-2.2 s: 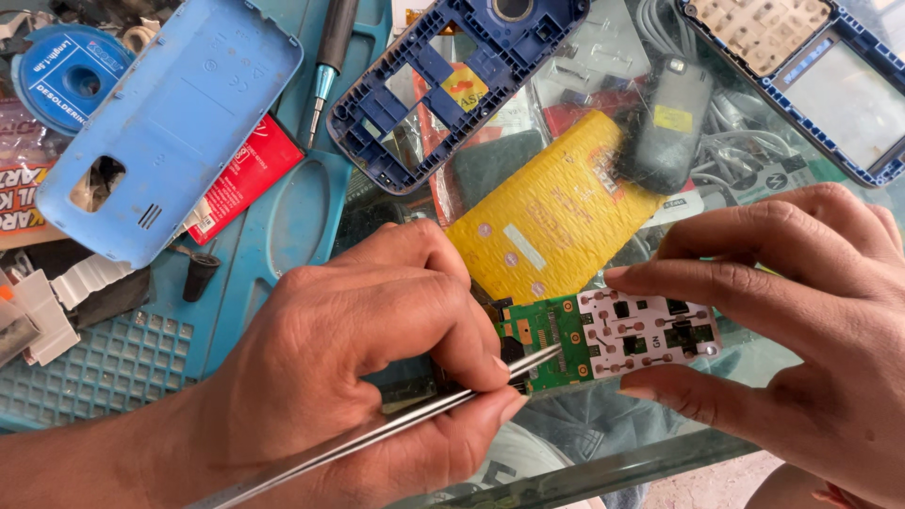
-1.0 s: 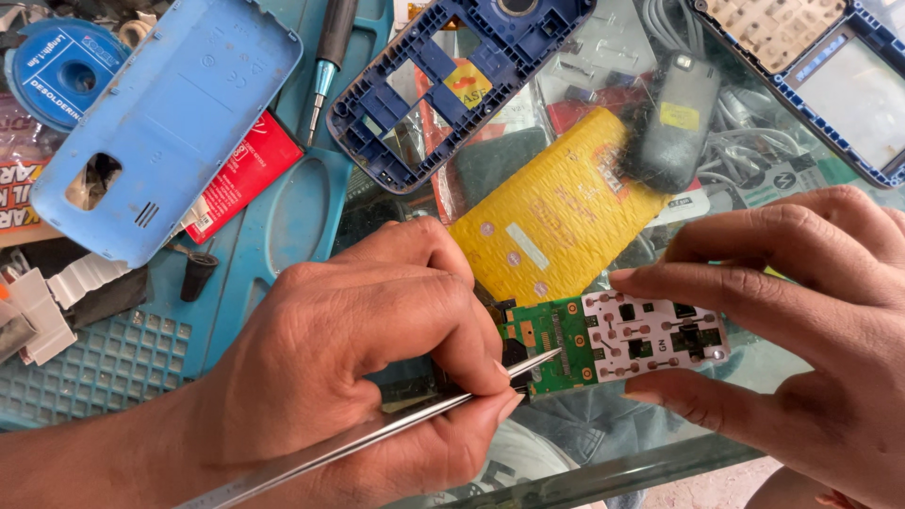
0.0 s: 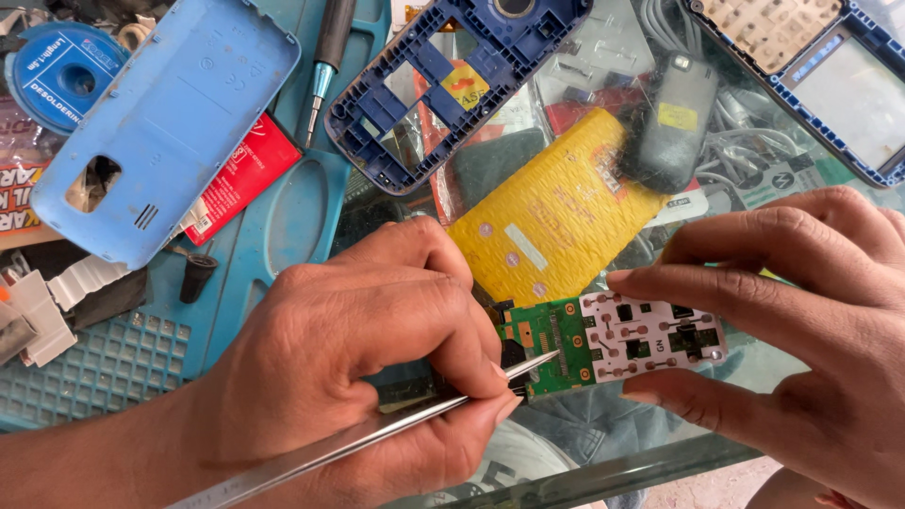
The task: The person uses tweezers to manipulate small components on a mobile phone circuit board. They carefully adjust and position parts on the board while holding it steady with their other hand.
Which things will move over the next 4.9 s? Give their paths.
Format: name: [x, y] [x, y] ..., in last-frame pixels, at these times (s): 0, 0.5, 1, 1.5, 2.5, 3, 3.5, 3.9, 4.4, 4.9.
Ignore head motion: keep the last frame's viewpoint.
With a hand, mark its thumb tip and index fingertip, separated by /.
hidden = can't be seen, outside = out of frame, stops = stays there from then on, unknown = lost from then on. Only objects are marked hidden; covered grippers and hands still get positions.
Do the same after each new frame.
metal tweezers: [362, 437] [359, 438] [364, 442] [396, 492] [367, 488] [367, 484] [365, 479] [371, 480] stops
left hand: [489, 421]/[474, 409] [492, 422]/[471, 411] [491, 427]/[470, 416] [504, 433]/[491, 416] [500, 426]/[479, 421] [501, 429]/[480, 423] [498, 416]/[478, 413] [491, 404]/[477, 406] [495, 410]/[480, 407] [498, 412]/[478, 411]

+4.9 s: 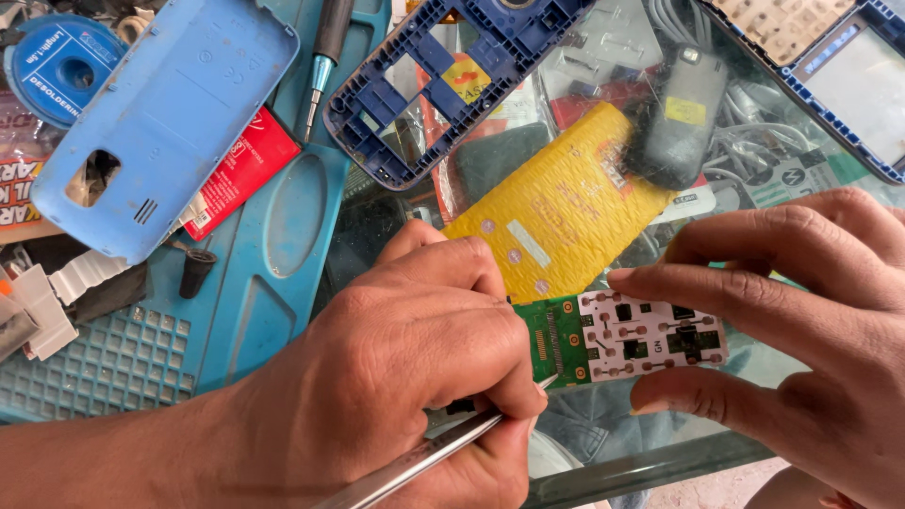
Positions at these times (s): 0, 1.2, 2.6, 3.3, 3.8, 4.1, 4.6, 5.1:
metal tweezers: [383, 482] [378, 478] [372, 473] [350, 468] [360, 465] [359, 470] [362, 476] [360, 467]
green phone circuit board with white keypad: [611, 338] [611, 335] [595, 326] [590, 313] stops
left hand: [508, 410]/[490, 408] [505, 409]/[494, 412] [510, 416]/[502, 411] [517, 411]/[475, 406] stops
right hand: [664, 410]/[633, 277] [662, 408]/[633, 279] [631, 387]/[622, 271] [619, 376]/[609, 260] [621, 368]/[611, 259] [620, 371]/[611, 262] stops

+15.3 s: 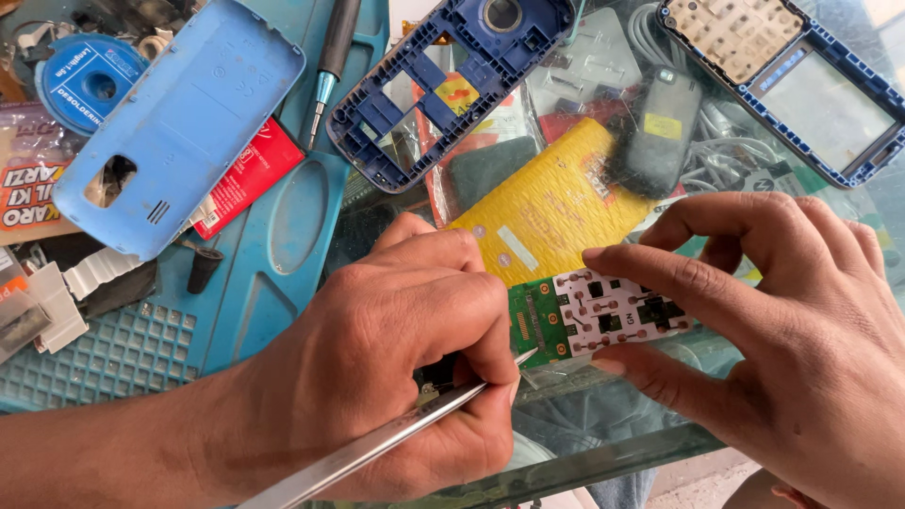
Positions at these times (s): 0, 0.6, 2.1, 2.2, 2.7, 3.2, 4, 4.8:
left hand: [489, 389]/[471, 392] [489, 390]/[473, 396] [498, 408]/[471, 412] [500, 405]/[473, 412] [481, 388]/[473, 394] [477, 404]/[468, 407] [475, 408]/[466, 411] [479, 402]/[469, 399]
right hand: [611, 369]/[607, 261] [607, 363]/[603, 258] [630, 359]/[590, 262] [630, 357]/[594, 263] [630, 363]/[594, 264] stops

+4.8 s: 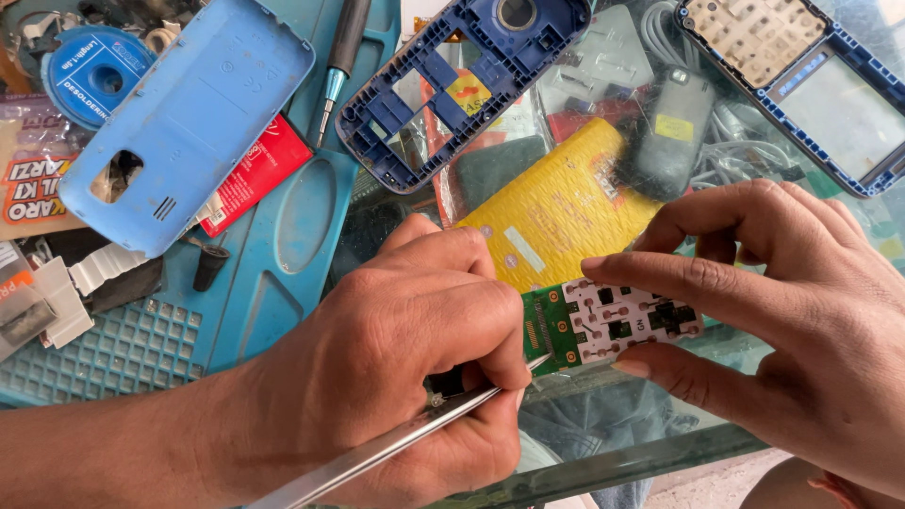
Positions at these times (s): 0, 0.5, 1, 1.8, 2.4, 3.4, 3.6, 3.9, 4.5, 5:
left hand: [493, 402]/[484, 397] [497, 400]/[484, 397] [493, 398]/[478, 397] [498, 383]/[482, 386] [497, 387]/[480, 390] [498, 382]/[483, 389] [493, 384]/[476, 387] stops

